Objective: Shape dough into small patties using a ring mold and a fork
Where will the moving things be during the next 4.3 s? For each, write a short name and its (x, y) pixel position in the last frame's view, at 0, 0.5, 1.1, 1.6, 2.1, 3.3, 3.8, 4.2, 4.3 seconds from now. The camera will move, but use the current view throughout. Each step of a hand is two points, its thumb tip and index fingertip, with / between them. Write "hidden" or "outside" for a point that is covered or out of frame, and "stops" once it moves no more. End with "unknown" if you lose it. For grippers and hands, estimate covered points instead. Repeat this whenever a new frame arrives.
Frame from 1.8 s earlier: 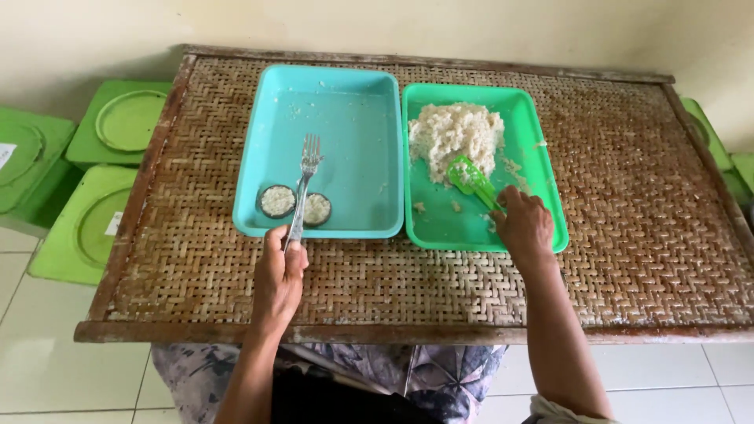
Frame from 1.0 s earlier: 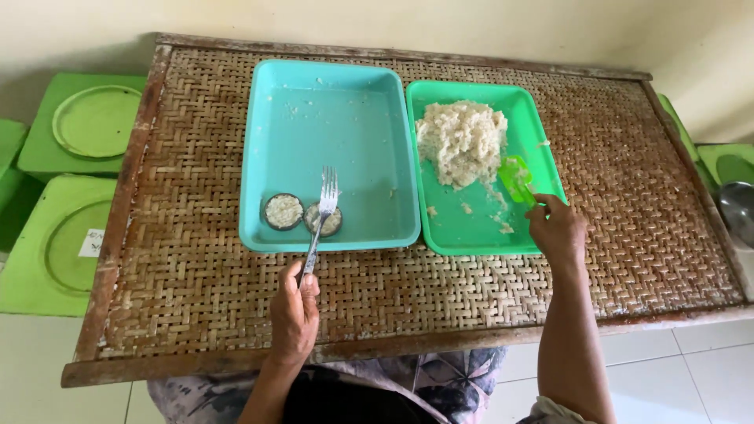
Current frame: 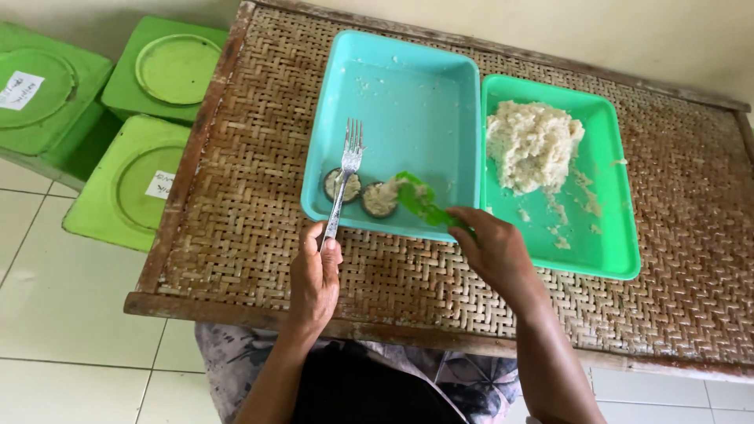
green plastic spatula: (429, 207) (421, 202) (478, 184) (616, 175) (577, 187) (378, 189) (547, 180) (549, 208) (549, 208)
metal fork: (343, 180) (349, 181) (352, 181) (361, 173) (362, 180) (307, 179) (315, 192) (355, 197) (368, 205)
metal fork: (343, 178) (349, 179) (352, 179) (362, 171) (362, 178) (306, 177) (314, 191) (355, 196) (366, 204)
left hand: (328, 242)/(329, 223) (327, 242)/(328, 224) (331, 243)/(330, 225) (343, 245)/(340, 222) (342, 245)/(339, 224) (296, 245)/(296, 228) (314, 248)/(318, 240) (351, 249)/(355, 235) (360, 253)/(365, 240)
right hand: (453, 230)/(448, 213) (443, 219)/(440, 209) (506, 222)/(502, 203) (626, 215)/(629, 206) (588, 213)/(590, 203) (407, 208)/(397, 202) (567, 212)/(565, 196) (455, 218)/(438, 196) (381, 233)/(352, 229)

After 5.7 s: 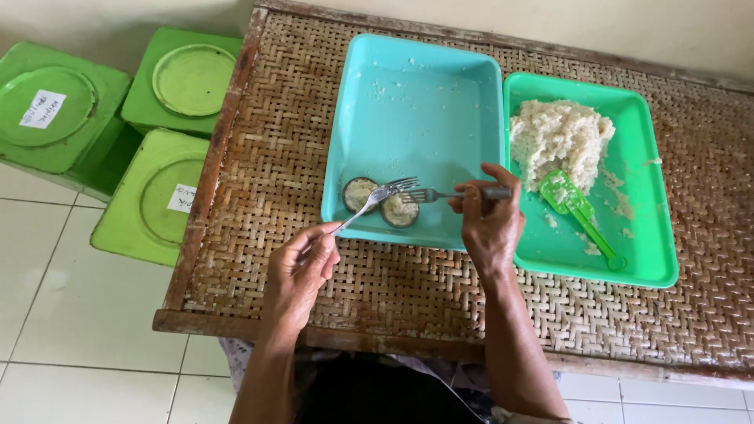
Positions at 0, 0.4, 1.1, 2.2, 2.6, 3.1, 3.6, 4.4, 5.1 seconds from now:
metal fork: (360, 212) (347, 220) (363, 234) (367, 221) (371, 225) (356, 226) (349, 227) (365, 234) (375, 222)
metal fork: (455, 194) (445, 203) (457, 215) (448, 205) (451, 207) (449, 198) (446, 207) (459, 210) (456, 203)
left hand: (330, 243)/(338, 227) (331, 245)/(334, 229) (347, 251)/(354, 234) (356, 238)/(363, 223) (353, 244)/(361, 228) (340, 248)/(347, 232) (334, 250)/(339, 231) (351, 254)/(359, 237) (361, 244)/(369, 227)
right hand: (474, 189)/(488, 166) (466, 195)/(477, 171) (477, 209)/(486, 185) (463, 202)/(462, 186) (468, 205)/(465, 191) (467, 192)/(466, 179) (465, 199)/(463, 182) (483, 203)/(479, 189) (470, 204)/(464, 196)

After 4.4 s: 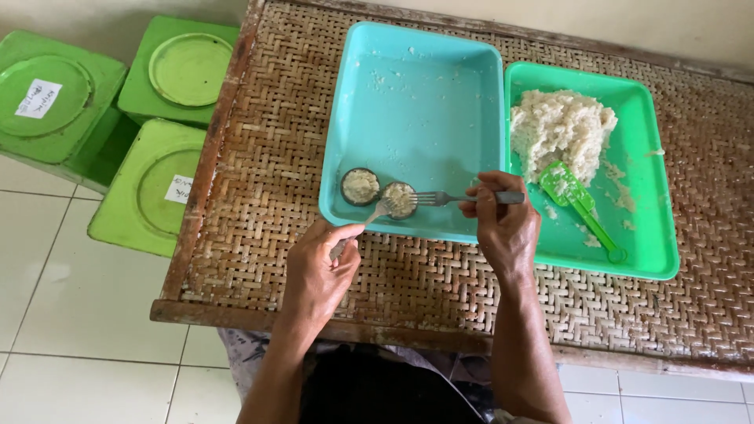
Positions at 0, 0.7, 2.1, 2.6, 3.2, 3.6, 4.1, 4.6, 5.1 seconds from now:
metal fork: (366, 221) (376, 210) (333, 211) (332, 207) (330, 213) stops
metal fork: (462, 198) (459, 191) (413, 176) (403, 170) (411, 181) (415, 178) (408, 170) (396, 175) (443, 179)
left hand: (352, 242)/(360, 225) (362, 232)/(370, 215) (322, 237)/(323, 216) (319, 232)/(321, 212) (317, 238)/(320, 219) (325, 238)/(329, 219) (323, 229)/(325, 211) (319, 229)/(323, 213) (319, 237)/(322, 219)
right hand: (486, 190)/(483, 177) (473, 191)/(467, 183) (433, 165)/(426, 158) (421, 162)/(413, 154) (428, 171)/(420, 163) (435, 171)/(426, 163) (427, 162)/(417, 155) (412, 167)/(403, 161) (459, 173)/(450, 164)

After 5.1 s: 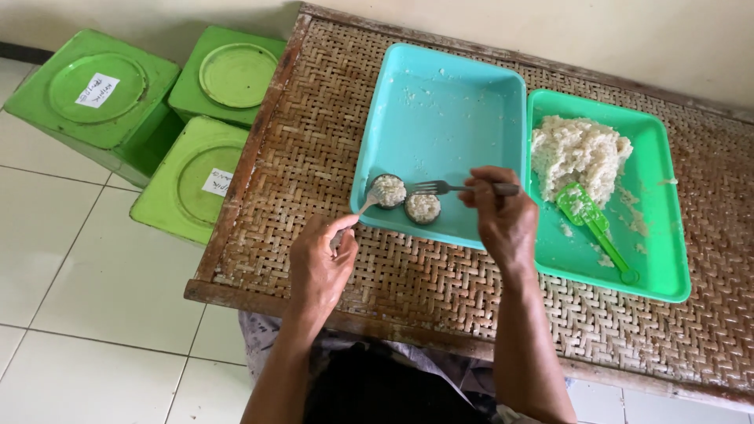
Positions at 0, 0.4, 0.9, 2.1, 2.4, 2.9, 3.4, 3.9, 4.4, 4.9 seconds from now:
metal fork: (359, 212) (372, 216) (370, 217) (334, 162) (346, 194) (351, 195) (351, 193) (350, 192) (345, 195) (360, 201)
metal fork: (464, 188) (475, 198) (469, 211) (320, 200) (328, 222) (334, 225) (333, 223) (333, 222) (329, 225) (340, 233)
dark ring mold: (388, 191) (388, 191) (388, 191) (388, 191) (383, 187) (388, 190) (386, 190) (393, 155) (392, 158) (395, 161)
left hand: (345, 233)/(350, 216) (358, 237)/(365, 220) (355, 239)/(361, 221) (320, 196)/(323, 184) (335, 221)/(340, 211) (338, 224)/(344, 211) (338, 223)/(344, 209) (339, 224)/(341, 210) (334, 227)/(337, 211) (346, 234)/(352, 224)
right hand: (479, 183)/(472, 175) (495, 196)/(487, 189) (491, 206)/(482, 199) (420, 172)/(413, 153) (409, 179)/(385, 163) (412, 177)/(387, 153) (396, 176)/(389, 158) (404, 142)/(402, 139) (405, 138)/(402, 136) (440, 190)/(421, 186)

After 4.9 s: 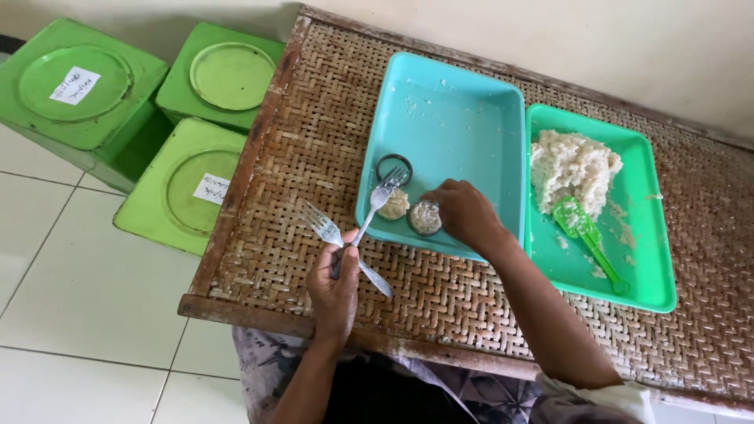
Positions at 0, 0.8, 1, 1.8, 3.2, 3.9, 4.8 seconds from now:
green plastic spatula: (588, 240) (588, 240) (588, 240) (588, 240) (605, 248) (592, 232) (513, 189)
metal fork: (369, 218) (372, 207) (373, 197) (385, 178) (410, 178) (404, 185) (369, 180)
metal fork: (348, 251) (350, 238) (351, 230) (365, 205) (386, 207) (376, 218) (347, 217)
dark ring mold: (425, 217) (433, 202) (431, 184) (425, 187) stops
left hand: (355, 252)/(360, 241) (357, 239)/(358, 225) (357, 231)/(357, 215) (373, 203)/(373, 192) (394, 207)/(395, 193) (387, 221)/(387, 206) (353, 216)/(353, 203)
right hand: (443, 205)/(423, 200) (444, 194)/(441, 189) (448, 178)/(446, 174) (451, 171)/(448, 162) (638, 281)/(636, 274) (610, 256)/(606, 250) (551, 225)/(542, 212)

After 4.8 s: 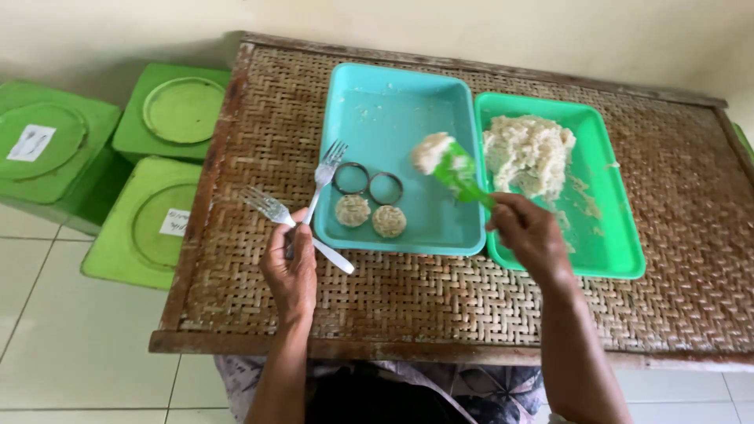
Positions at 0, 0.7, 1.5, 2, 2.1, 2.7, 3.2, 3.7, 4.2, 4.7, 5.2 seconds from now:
green plastic spatula: (463, 180) (380, 184) (380, 184) (376, 183) (378, 183) (574, 184) (576, 190) (571, 171) (530, 177) (406, 188) (404, 190)
metal fork: (317, 192) (311, 199) (314, 200) (315, 199) (315, 199) (329, 197) (334, 196) (331, 200) (328, 200) (331, 205) (333, 207)
small lump of white dough: (430, 152) (354, 167) (357, 176) stops
small lump of white dough: hidden hidden hidden hidden hidden hidden hidden hidden (510, 142) (379, 183) (378, 186)
left hand: (306, 229)/(305, 216) (300, 231)/(300, 217) (301, 231)/(301, 218) (303, 232)/(302, 218) (302, 232)/(302, 219) (314, 231)/(316, 218) (320, 230)/(319, 215) (317, 232)/(316, 217) stops
right hand: (500, 210)/(491, 198) (407, 205)/(402, 194) (407, 203)/(403, 196) (407, 204)/(405, 198) (409, 203)/(407, 198) (591, 220)/(587, 211) (590, 213)/(584, 210) (589, 193)/(580, 189) (553, 203)/(546, 195) (438, 208)/(435, 201) (436, 207)/(434, 204)

